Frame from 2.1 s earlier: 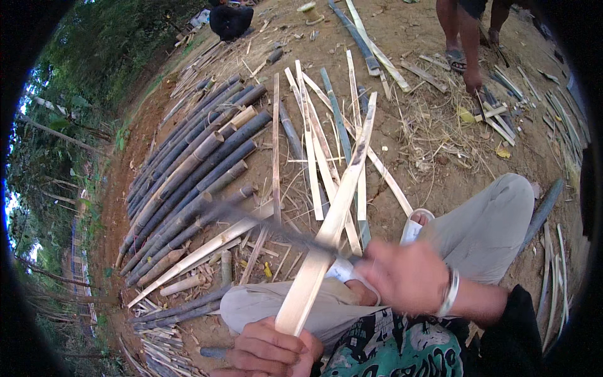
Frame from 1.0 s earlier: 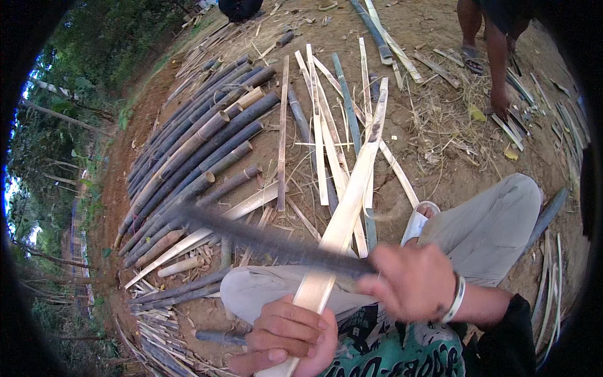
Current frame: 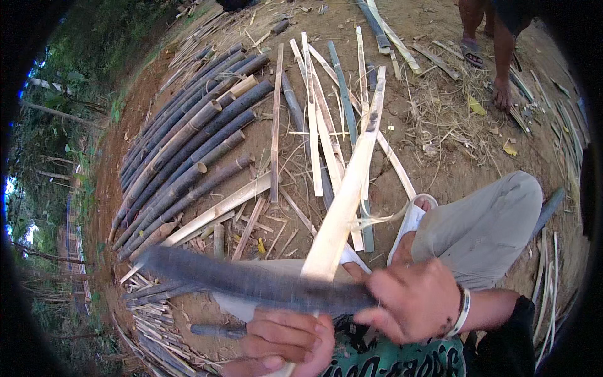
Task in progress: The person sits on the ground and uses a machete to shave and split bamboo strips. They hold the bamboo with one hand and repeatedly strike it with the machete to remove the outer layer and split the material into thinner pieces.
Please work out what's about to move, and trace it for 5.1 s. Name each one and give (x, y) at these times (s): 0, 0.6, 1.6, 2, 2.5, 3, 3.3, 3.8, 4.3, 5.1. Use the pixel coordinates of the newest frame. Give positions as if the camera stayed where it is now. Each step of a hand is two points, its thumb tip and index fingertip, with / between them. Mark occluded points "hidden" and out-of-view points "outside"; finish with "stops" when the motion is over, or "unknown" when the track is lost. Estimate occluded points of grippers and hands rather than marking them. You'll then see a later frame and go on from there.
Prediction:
dark-bladed machete: (264, 285) (278, 258) (343, 130) (276, 230) (297, 210) (322, 177) (292, 227) (318, 161) (321, 151) (311, 163)
long pale bamboo strip with dark blotches and green back: (346, 203) (344, 188) (320, 146) (356, 143) (360, 151) (363, 144) (362, 138) (359, 132) (355, 132) (350, 123)
left hand: (328, 326)/(280, 343) (322, 317)/(269, 346) (256, 365)/(243, 318) (308, 359)/(327, 314) (294, 373)/(329, 325) (283, 374)/(319, 329) (292, 368)/(321, 330) (298, 357)/(317, 321) (262, 350)/(284, 323) (261, 327)/(271, 313)
right hand: (360, 307)/(385, 279) (368, 271)/(380, 249) (385, 159)/(396, 167) (364, 259)/(390, 239) (374, 241)/(401, 225) (375, 237)/(396, 222) (375, 244)/(395, 226) (378, 196)/(398, 189) (377, 173)/(395, 174) (375, 168)/(387, 170)

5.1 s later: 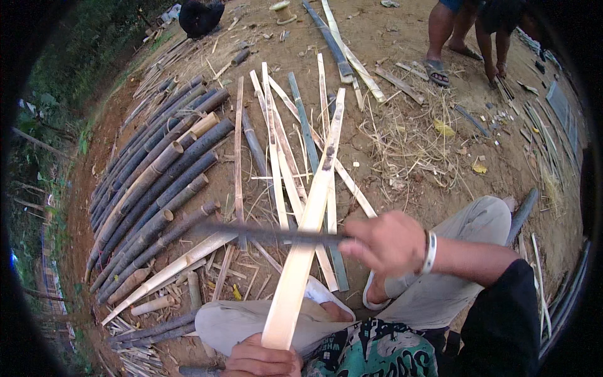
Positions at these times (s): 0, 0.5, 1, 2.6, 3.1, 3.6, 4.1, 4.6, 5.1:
dark-bladed machete: (278, 235) (315, 165) (279, 190) (334, 106) (350, 93) (329, 107) (323, 110) (346, 100) (328, 110)
long pale bamboo strip with dark blotches and green back: (316, 203) (317, 190) (292, 183) (280, 192) (280, 193) (280, 194) (280, 195) (278, 194) (279, 190)
left hand: outside outside (179, 372)/(185, 355) (135, 324)/(151, 327) unknown
right hand: (344, 238)/(356, 232) (357, 193)/(368, 195) (331, 200)/(342, 199) (352, 116)/(361, 121) (363, 105)/(373, 111) (346, 113)/(355, 117) (347, 112)/(358, 117) (357, 106)/(367, 112) (349, 111)/(358, 118)

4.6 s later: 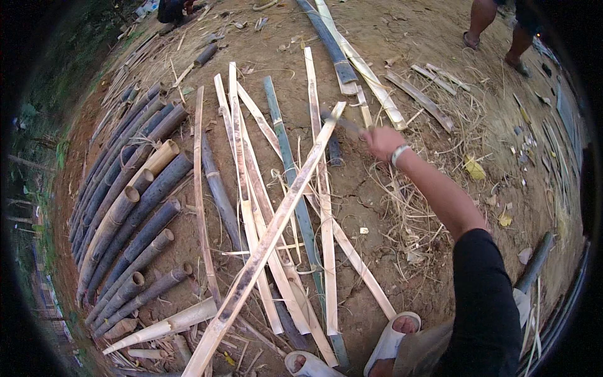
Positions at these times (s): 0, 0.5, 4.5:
dark-bladed machete: (345, 123) (320, 148) (377, 177)
right hand: (362, 136)/(373, 142) (353, 154)/(364, 157) (381, 210)/(380, 218)

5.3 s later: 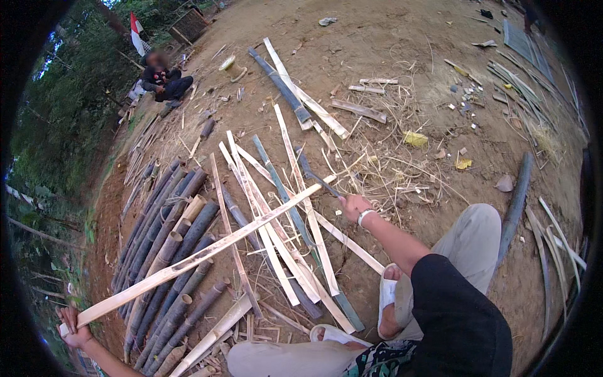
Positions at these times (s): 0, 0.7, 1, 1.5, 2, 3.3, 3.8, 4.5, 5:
dark-bladed machete: (324, 185) (326, 182) (335, 184) (343, 181) (350, 172) (330, 197) (295, 220) (310, 203) (255, 243)
long pale bamboo strip with dark blotches and green back: (221, 245) (205, 255) (202, 261) (218, 252) (187, 272) (204, 268) stops
left hand: (55, 318)/(56, 303) (54, 314)/(59, 312) (59, 325)/(65, 324) (61, 327)/(63, 318) unknown
right hand: (344, 198)/(352, 207) (347, 192)/(356, 200) (346, 195)/(355, 201) (353, 195)/(361, 201) (354, 189)/(362, 197) (341, 211)/(349, 219) (306, 236)/(317, 240) (315, 222)/(325, 227) (281, 257)/(295, 259)

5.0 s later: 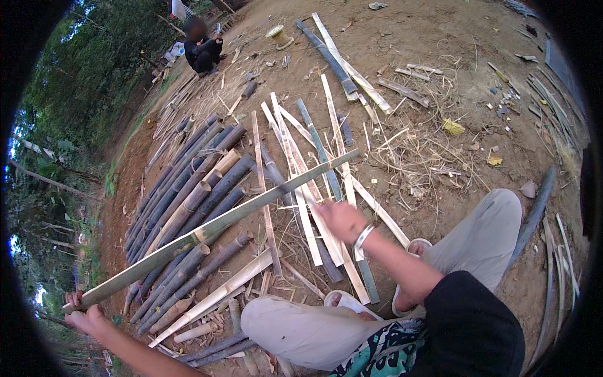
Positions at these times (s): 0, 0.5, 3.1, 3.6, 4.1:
dark-bladed machete: (295, 190) (297, 167) (363, 146) (244, 115) hidden
long pale bamboo strip with dark blotches and green back: (231, 217) (208, 226) hidden (237, 178) outside
right hand: (318, 206)/(330, 213) (324, 198)/(337, 206) (368, 172)/(378, 162) (293, 202)/(281, 166) (348, 36)/(354, 28)

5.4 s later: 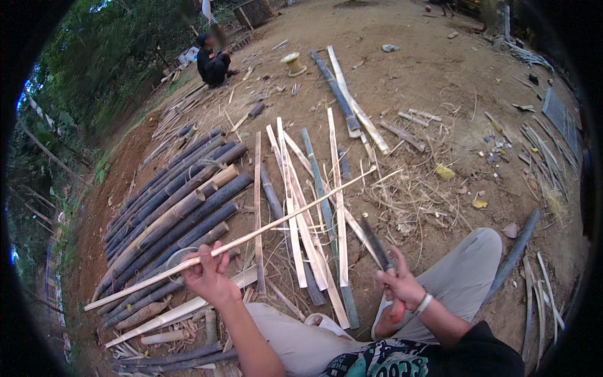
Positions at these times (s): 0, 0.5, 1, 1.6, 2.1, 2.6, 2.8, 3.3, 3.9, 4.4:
dark-bladed machete: (374, 243) (283, 242) (287, 254) (300, 243) (285, 266) (305, 250) (359, 212) (309, 248) (353, 210) (298, 221)
long pale bamboo strip with dark blotches and green back: (240, 241) (261, 262) (283, 264) (289, 268) (287, 273) (291, 265) (301, 259) (289, 262) (251, 226) (253, 229)
left hand: (202, 249)/(197, 254) (168, 292)/(176, 291) (181, 310)/(188, 306) (199, 322)/(202, 316) (200, 331)/(205, 323) (190, 326)/(198, 322) (193, 332)/(206, 326) (148, 340)/(163, 335) (103, 216)/(113, 230) (103, 222)/(108, 217)
right hand: (376, 272)/(384, 256) (336, 287)/(338, 272) (343, 279)/(340, 267) (361, 262)/(353, 252) (361, 278)/(351, 268) (368, 255)/(359, 245) (385, 235)/(377, 226) (367, 261)/(362, 252) (365, 239)/(364, 230) (347, 249)/(346, 240)

